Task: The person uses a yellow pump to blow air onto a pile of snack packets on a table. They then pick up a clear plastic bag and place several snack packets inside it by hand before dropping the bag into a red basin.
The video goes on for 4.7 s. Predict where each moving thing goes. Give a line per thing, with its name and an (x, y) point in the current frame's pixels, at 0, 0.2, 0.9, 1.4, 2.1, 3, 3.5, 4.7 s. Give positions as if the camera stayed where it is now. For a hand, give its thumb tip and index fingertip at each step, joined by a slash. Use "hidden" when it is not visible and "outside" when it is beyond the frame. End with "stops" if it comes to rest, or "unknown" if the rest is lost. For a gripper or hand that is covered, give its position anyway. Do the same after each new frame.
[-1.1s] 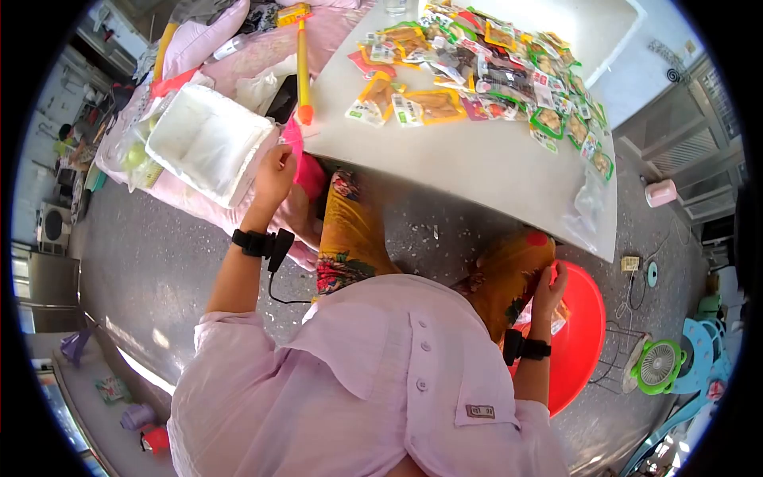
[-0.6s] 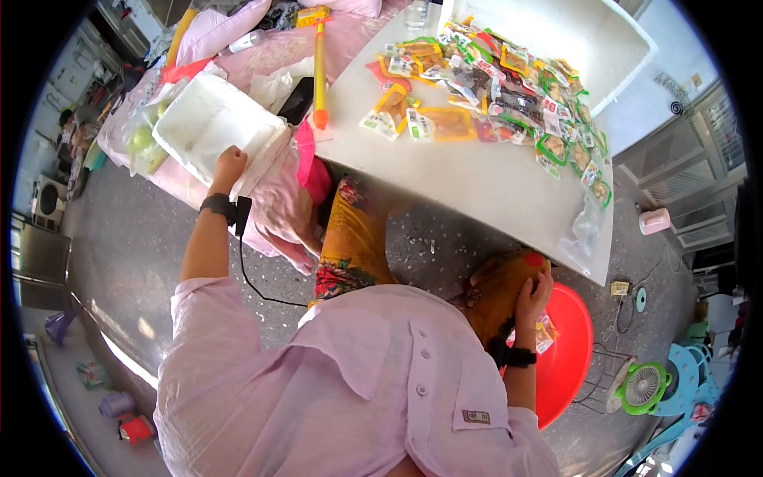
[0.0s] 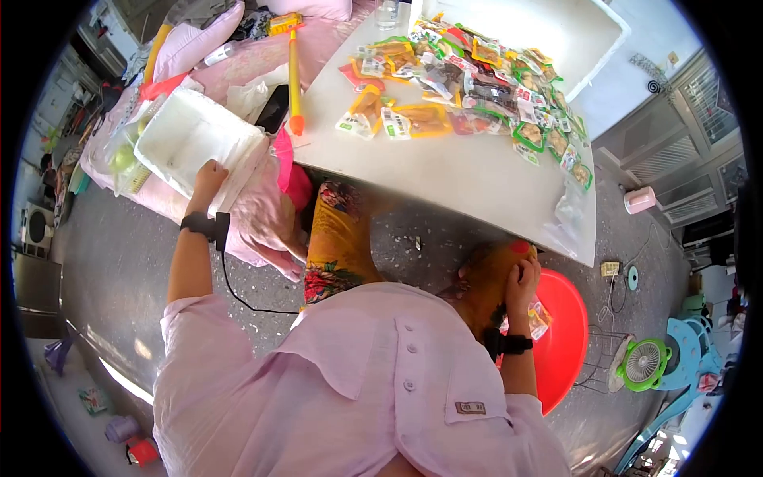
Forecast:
clear plastic bag: (236, 175) (234, 170) (394, 143) (423, 179) (372, 121) (426, 133) (434, 146) (457, 167)
yellow snack packet with white label: (417, 120) (417, 120) (417, 120) (417, 120) (417, 115) (454, 156) (485, 175) (465, 189)
left hand: (226, 169)/(217, 171) (225, 153)/(218, 161) (396, 166)/(387, 169) (424, 179)/(420, 182) (371, 150)/(366, 153) (430, 178)/(430, 172) (435, 176)/(433, 174) (466, 190)/(460, 189)
right hand: (517, 268)/(523, 262) (519, 268)/(524, 262) (469, 194)/(472, 186) (433, 168)/(428, 169) (399, 136)/(414, 120) (471, 187)/(481, 179) (490, 184)/(493, 181) (483, 198)/(483, 193)

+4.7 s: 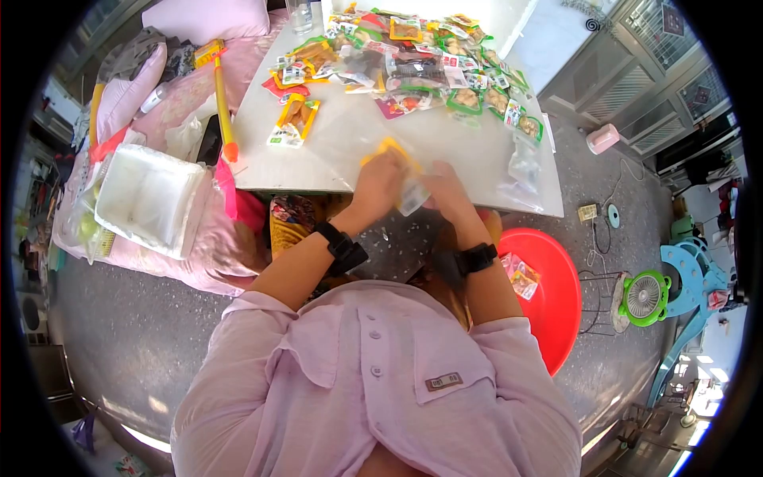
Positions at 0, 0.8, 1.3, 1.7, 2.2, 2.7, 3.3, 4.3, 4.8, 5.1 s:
clear plastic bag: (361, 157) (370, 160) (377, 143) (381, 144) (380, 144) (380, 144) (379, 146) (374, 152) stops
yellow snack packet with white label: (399, 173) (385, 154) (386, 139) (385, 141) (385, 138) (385, 138) (390, 142) (383, 142) (387, 143) (390, 141)
yellow snack packet with white label: (293, 120) (293, 120) (293, 120) (294, 117) (310, 127) (409, 177) (445, 196) (403, 180) (373, 162) (368, 161)
left hand: (403, 173)/(398, 173) (402, 179)/(401, 175) (402, 184)/(404, 176) (316, 136)/(306, 115) (299, 132)/(302, 129) (398, 198)/(403, 192) (393, 184)/(389, 182) (403, 193)/(400, 190) stops
right hand: (424, 176)/(425, 171) (418, 175)/(415, 172) (414, 175)/(416, 166) (432, 172)/(437, 164) (431, 174)/(435, 166) (426, 190)/(420, 183) (460, 204)/(459, 197) (432, 189)/(430, 188) (416, 173)/(411, 171) (420, 172)/(418, 166)

